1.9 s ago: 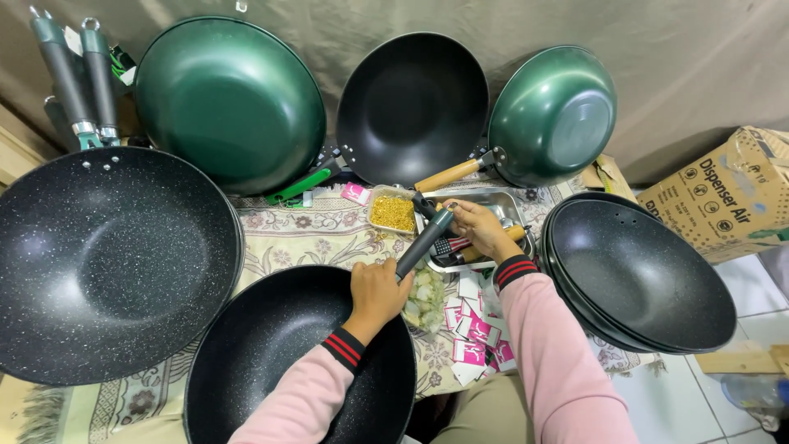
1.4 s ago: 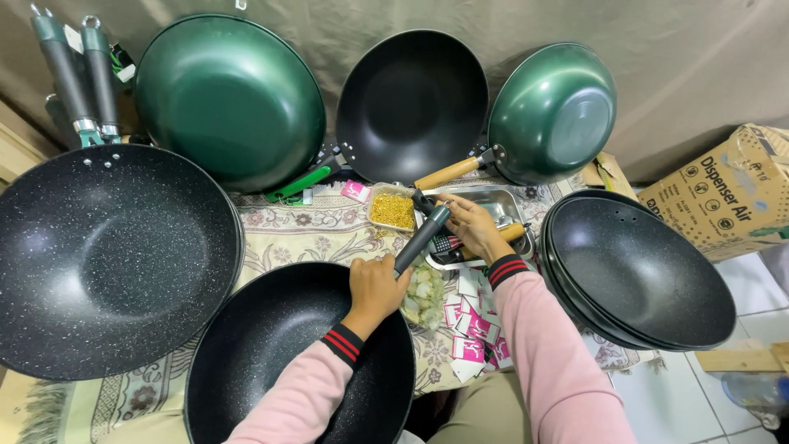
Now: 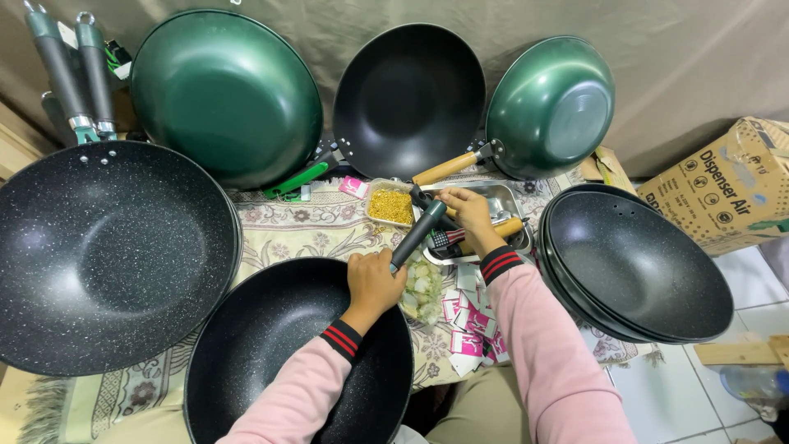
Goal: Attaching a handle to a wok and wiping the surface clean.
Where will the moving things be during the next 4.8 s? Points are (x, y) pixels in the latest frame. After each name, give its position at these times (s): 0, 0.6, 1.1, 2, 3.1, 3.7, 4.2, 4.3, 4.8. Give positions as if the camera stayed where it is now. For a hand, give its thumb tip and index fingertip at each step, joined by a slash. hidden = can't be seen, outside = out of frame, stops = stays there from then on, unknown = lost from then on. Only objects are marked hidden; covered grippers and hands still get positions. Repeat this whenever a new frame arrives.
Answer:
black speckled wok with grey-green handle: (298, 358) (300, 357) (300, 357) (310, 356) (320, 349) stops
small gold safety pin: hidden hidden hidden hidden hidden (402, 186) (419, 191) (418, 195) (433, 225)
left hand: (404, 267)/(390, 267) (406, 271)/(387, 265) (411, 269)/(387, 267) (416, 271)/(395, 265) (387, 209)/(384, 211) (395, 185)/(393, 185) (397, 182)/(394, 190) (399, 186)/(397, 197) (397, 202)/(393, 217)
right hand: (439, 195)/(442, 190) (443, 192)/(437, 194) (441, 191)/(438, 197) (443, 190)/(452, 192) (399, 198)/(402, 202) (406, 185)/(411, 186) (426, 197)/(428, 194) (428, 202)/(428, 199) (439, 229)/(439, 229)

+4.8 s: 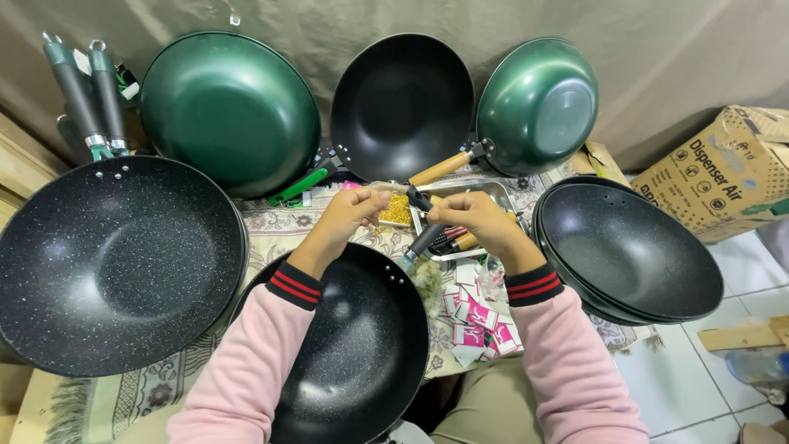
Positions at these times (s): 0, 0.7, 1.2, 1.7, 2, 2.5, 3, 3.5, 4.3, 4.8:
pink and white paper tag: hidden hidden hidden hidden hidden hidden (459, 243) (361, 259) stops
small gold safety pin: (424, 213) (466, 195) hidden hidden hidden hidden hidden (402, 224) (356, 236) (356, 239)
left hand: (389, 194)/(386, 209) (448, 220)/(442, 228) (466, 226)/(472, 227) (470, 276)/(467, 278) (465, 275)/(463, 278) (454, 261)/(452, 263) (454, 247)/(440, 244) (370, 263)/(363, 248) (361, 266)/(356, 234) (363, 271)/(360, 238)
right hand: (429, 217)/(430, 217) (477, 195)/(477, 196) (465, 190)/(471, 189) (462, 194)/(468, 186) (462, 192)/(469, 185) (460, 193)/(467, 185) (459, 194)/(467, 181) (405, 225)/(407, 216) (363, 241)/(359, 232) (363, 240)/(357, 237)

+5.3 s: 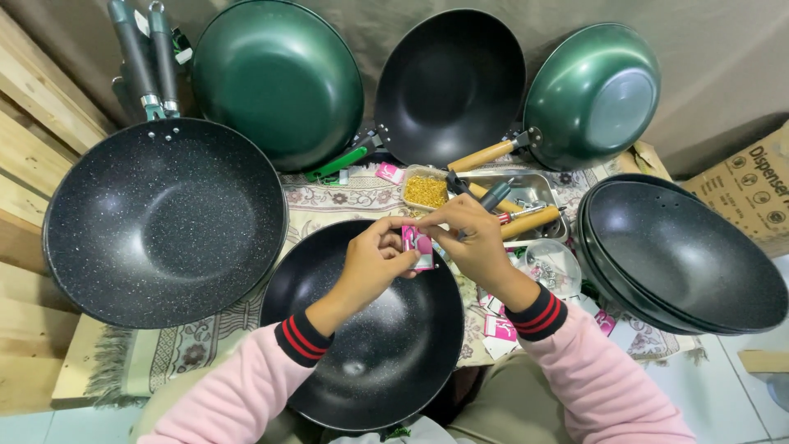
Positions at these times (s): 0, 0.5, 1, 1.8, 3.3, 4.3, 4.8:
pink and white paper tag: (418, 247) (414, 248) (405, 248) (399, 220) (420, 241) hidden hidden
left hand: (418, 256)/(415, 222) (416, 252)/(413, 223) (395, 227)/(403, 222) (382, 218)/(378, 214) (394, 225)/(388, 221) (493, 198)/(481, 185) (508, 199)/(507, 171)
right hand: (424, 223)/(418, 224) (417, 228)/(410, 226) (413, 228)/(406, 231) (414, 231)/(414, 225) (435, 230)/(435, 219) (493, 200)/(493, 197) (535, 189)/(535, 187)

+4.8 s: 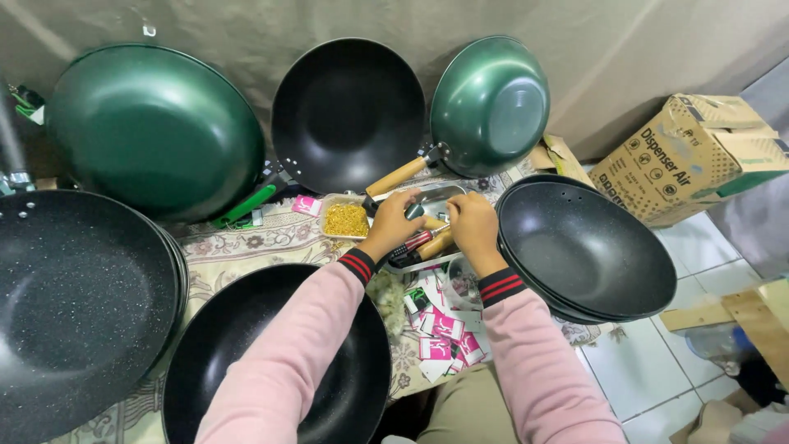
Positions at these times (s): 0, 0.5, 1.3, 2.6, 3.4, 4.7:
left hand: (425, 220)/(420, 191) (420, 227)/(416, 201) (417, 206)/(417, 201) (414, 193)/(414, 192) (407, 198)/(407, 187) (407, 204)/(414, 190)
right hand: (448, 207)/(449, 204) (421, 211)/(423, 210) (418, 209)/(420, 207) (418, 202)/(420, 195) (412, 203)/(414, 194) (409, 206)/(415, 191)

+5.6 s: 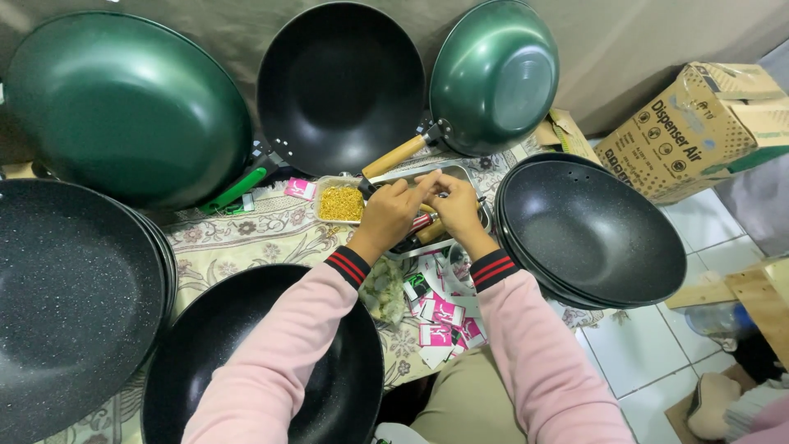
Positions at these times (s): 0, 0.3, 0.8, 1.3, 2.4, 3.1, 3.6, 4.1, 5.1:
left hand: (415, 191)/(431, 172) (413, 191)/(428, 168) (418, 197)/(411, 168) (417, 196)/(416, 178) (417, 190)/(420, 184) (414, 194)/(412, 192) (412, 193)/(417, 188) (419, 193)/(423, 193) (421, 195)/(414, 180)
right hand: (417, 196)/(418, 186) (419, 196)/(422, 173) (422, 193)/(431, 172) (420, 193)/(429, 170) (417, 196)/(423, 169) (416, 197)/(424, 170) (420, 198)/(413, 171) (418, 197)/(413, 171) (425, 195)/(423, 172)

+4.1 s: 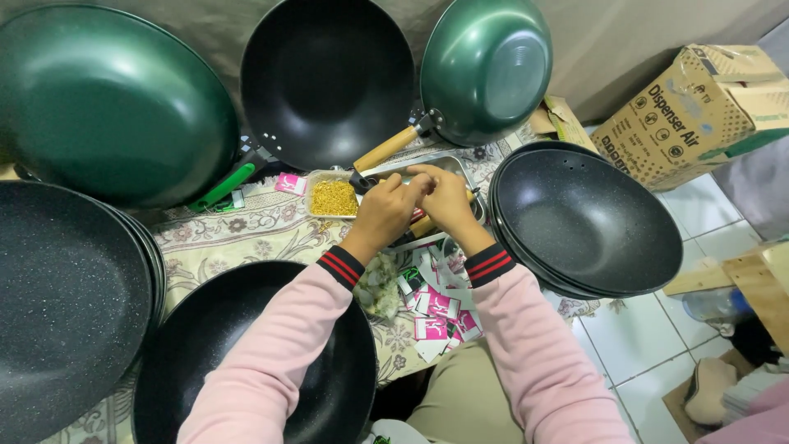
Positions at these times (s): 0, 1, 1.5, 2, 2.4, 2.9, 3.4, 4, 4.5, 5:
black speckled wok with grey-green handle: (254, 368) (254, 368) (254, 368) (254, 368) (254, 368) (254, 368) (254, 368) (251, 400) (252, 418) (252, 421)
crumpled pale green rag: (376, 286) (376, 286) (376, 286) (376, 286) (376, 286) (376, 286) (376, 286) (368, 294) (361, 284) (370, 223)
left hand: (412, 189)/(416, 188) (415, 190)/(408, 174) (409, 191)/(407, 174) (414, 188)/(409, 177) (414, 187)/(415, 185) (414, 188)/(413, 187) (409, 202)/(400, 181) (350, 281)/(333, 273) (345, 279)/(328, 272) (351, 285)/(336, 274)
right hand: (412, 192)/(406, 166) (419, 190)/(417, 166) (415, 189)/(413, 173) (417, 185)/(428, 168) (417, 185)/(428, 167) (416, 186)/(430, 167) (421, 179)/(425, 150) (382, 302)/(372, 260) (376, 283)/(367, 266) (391, 217)/(394, 199)

